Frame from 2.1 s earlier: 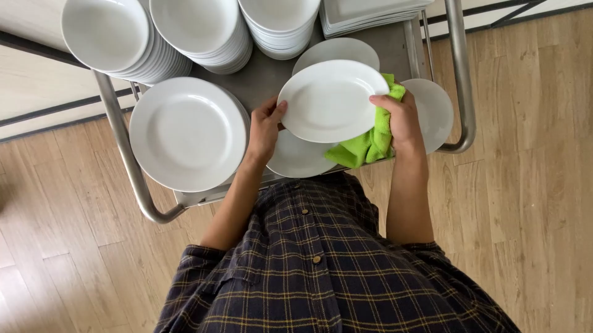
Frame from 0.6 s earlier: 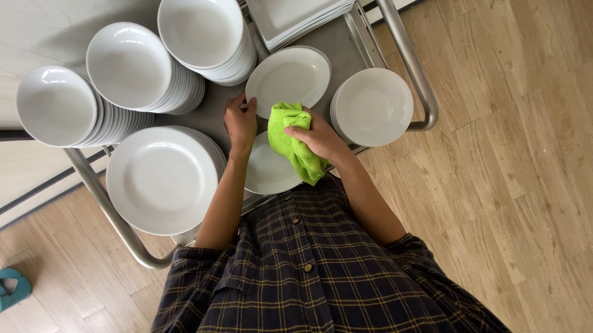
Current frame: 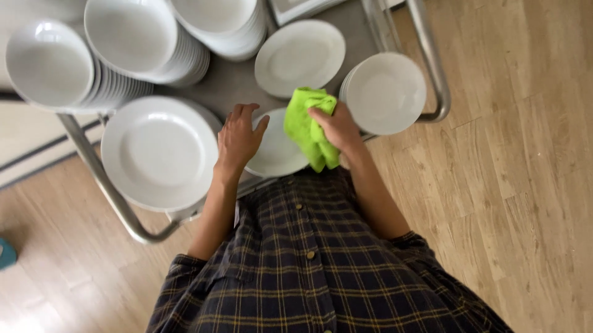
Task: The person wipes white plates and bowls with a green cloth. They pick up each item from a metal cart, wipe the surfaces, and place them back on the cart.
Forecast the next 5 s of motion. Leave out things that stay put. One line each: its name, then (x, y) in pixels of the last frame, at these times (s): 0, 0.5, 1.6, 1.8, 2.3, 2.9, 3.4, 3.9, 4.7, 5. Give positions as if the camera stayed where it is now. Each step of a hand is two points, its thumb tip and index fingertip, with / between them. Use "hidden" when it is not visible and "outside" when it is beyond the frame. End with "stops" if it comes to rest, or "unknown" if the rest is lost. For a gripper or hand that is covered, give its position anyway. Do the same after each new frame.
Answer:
green cloth: (309, 127) (313, 142) (328, 144) (314, 145) (230, 157) (104, 133) (106, 193) (94, 202) (122, 198) (114, 190)
white oval plate: (281, 142) (281, 142) (285, 147) (270, 156) (195, 175) (88, 150) (122, 153) (72, 172) (82, 171) (91, 170)
left hand: (267, 117)/(257, 108) (255, 151)/(237, 141) (248, 162)/(243, 149) (227, 167)/(234, 159) (141, 177)/(178, 173) (52, 168)/(91, 172) (87, 176)/(109, 172) (38, 190)/(73, 188) (51, 188)/(74, 181) (44, 187)/(79, 170)
right hand: (304, 110)/(308, 109) (310, 133)/(320, 132) (332, 139)/(336, 129) (320, 139)/(323, 127) (229, 145)/(232, 138) (103, 153)/(97, 107) (112, 214)/(94, 184) (90, 221)/(71, 191) (113, 210)/(121, 186) (106, 190)/(119, 156)

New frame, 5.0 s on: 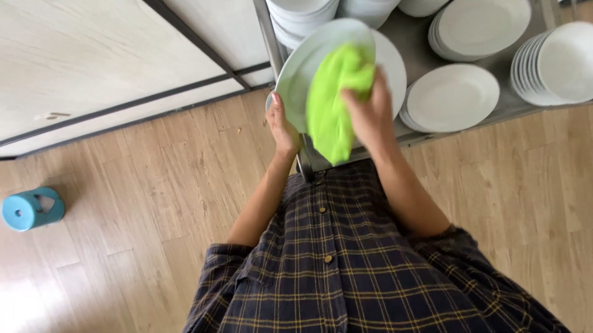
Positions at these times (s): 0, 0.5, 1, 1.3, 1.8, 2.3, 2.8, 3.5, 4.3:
green cloth: (336, 100) (319, 135) (300, 110) (328, 134) (338, 116) (336, 91) (338, 135) (325, 124) (388, 99)
white oval plate: (324, 75) (325, 74) (330, 77) (328, 77) (328, 78) (326, 77) (323, 74) (325, 75) (376, 68)
left hand: (279, 84)/(292, 81) (267, 86)/(292, 97) (254, 97)/(283, 77) (273, 87)/(287, 97) (283, 82)/(294, 88) (273, 93)/(295, 89) (269, 81)/(285, 88) (277, 83)/(289, 88) (317, 83)/(321, 80)
right hand: (337, 95)/(354, 65) (301, 141)/(301, 120) (292, 123)/(283, 83) (320, 141)/(315, 123) (322, 125)/(338, 103) (330, 79)/(336, 60) (313, 134)/(333, 119) (314, 129)/(319, 99) (388, 125)/(387, 77)

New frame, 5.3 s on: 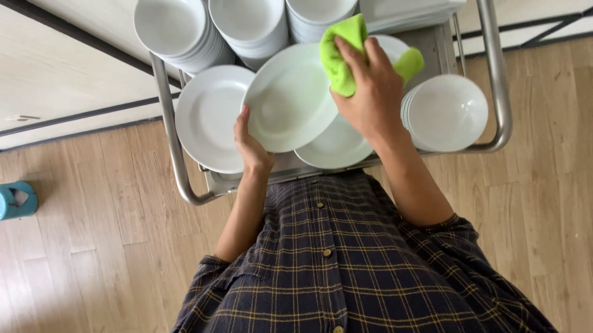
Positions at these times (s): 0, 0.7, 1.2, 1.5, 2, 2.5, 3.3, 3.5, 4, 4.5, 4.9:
green cloth: (347, 56) (311, 128) (340, 112) (346, 132) (334, 148) (355, 76) (318, 87) (321, 101) (288, 94) (312, 93) (293, 112)
white oval plate: (296, 97) (279, 81) (313, 93) (316, 93) (308, 100) (297, 95) (298, 102) (281, 88) (291, 86) (280, 95) (280, 82)
left hand: (244, 111)/(249, 103) (244, 109)/(250, 95) (311, 144)/(316, 121) (304, 146)/(255, 90) (261, 103)/(288, 96) (243, 98)/(280, 90) (254, 112)/(278, 100) (233, 103)/(269, 85) (246, 107)/(268, 83) (234, 106)/(267, 89) (220, 93)/(268, 86)
right hand: (339, 82)/(338, 38) (309, 124)/(316, 111) (325, 89)/(317, 78) (343, 80)/(338, 73) (328, 84)/(330, 79) (326, 104)/(349, 72) (310, 66)/(318, 36) (307, 120)/(314, 87) (253, 132)/(245, 91) (308, 91)/(312, 55) (268, 151)/(253, 137)

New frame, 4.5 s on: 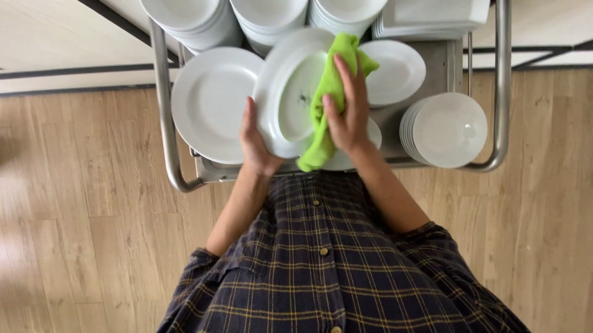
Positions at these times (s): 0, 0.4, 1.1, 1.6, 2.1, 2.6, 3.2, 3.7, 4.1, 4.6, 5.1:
green cloth: (332, 97) (307, 113) (321, 96) (305, 112) (300, 122) (302, 122) (306, 119) (325, 116) (312, 139) (311, 137) (308, 126)
white oval plate: (296, 93) (301, 81) (307, 97) (295, 86) (290, 88) (291, 92) (307, 102) (307, 103) (300, 87) (298, 87) (284, 93)
left hand: (247, 99)/(281, 84) (234, 83)/(286, 83) (260, 99)/(289, 87) (248, 93)/(278, 84) (238, 91)/(263, 82) (239, 95)/(267, 90) (261, 109)/(298, 108) (260, 104)/(285, 113) (246, 97)/(271, 95) (269, 97)/(295, 88) (286, 110)/(254, 76)
right hand: (328, 95)/(338, 57) (275, 150)/(261, 134) (314, 58)/(320, 26) (282, 139)/(283, 99) (274, 165)/(273, 121) (284, 131)/(303, 78) (270, 86)/(276, 59) (342, 53)/(350, 48) (331, 82)/(329, 86) (315, 120)/(337, 112) (290, 128)/(294, 111)

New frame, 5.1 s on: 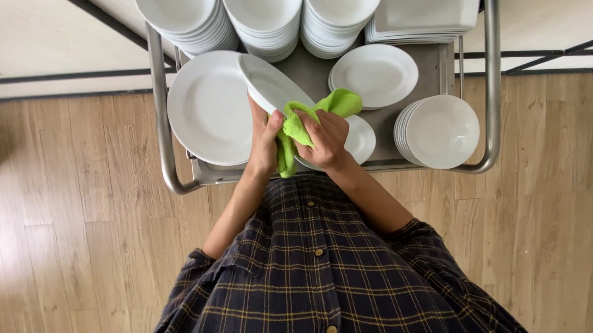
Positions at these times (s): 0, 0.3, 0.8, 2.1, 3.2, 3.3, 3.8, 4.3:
green cloth: (304, 125) (304, 123) (308, 116) (279, 175) (388, 147) (387, 148) (386, 146) (384, 151)
white oval plate: (280, 93) (276, 94) (242, 95) (227, 94) (372, 77) (369, 72) (371, 75) (378, 72)
left hand: (281, 109)/(251, 77) (278, 113)/(254, 80) (180, 98)/(215, 65) (185, 104)/(221, 78) (334, 76)/(334, 75) (333, 75)/(333, 73) (337, 78)/(333, 74) (343, 72)/(333, 64)
right hand: (286, 127)/(290, 110) (282, 132)/(280, 117) (295, 136)/(295, 121) (296, 142)/(293, 141) (392, 114)/(388, 114) (385, 124)/(380, 122) (383, 128)/(375, 123) (381, 128)/(374, 122)

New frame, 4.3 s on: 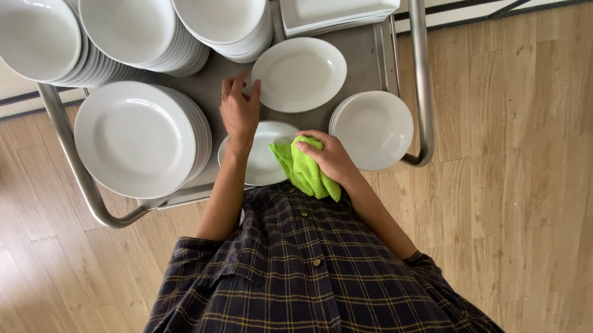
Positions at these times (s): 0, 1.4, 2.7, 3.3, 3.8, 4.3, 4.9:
green cloth: (305, 168) (312, 177) (143, 164) (129, 200) (92, 184) (136, 158) (136, 201)
white oval plate: (262, 153) (264, 152) (136, 168) (85, 164) (97, 174) (115, 145) (117, 140)
left hand: (257, 82)/(246, 74) (229, 165)/(217, 150) (57, 195)/(84, 154) outside/(30, 162) (15, 190)/(44, 170) (19, 154)/(61, 131) (24, 149)/(66, 128)
right hand: (295, 147)/(295, 136) (295, 155)/(317, 145) (130, 190)/(145, 147) (146, 226)/(145, 185) (98, 198)/(59, 175) (135, 161)/(138, 129) (120, 211)/(112, 184)

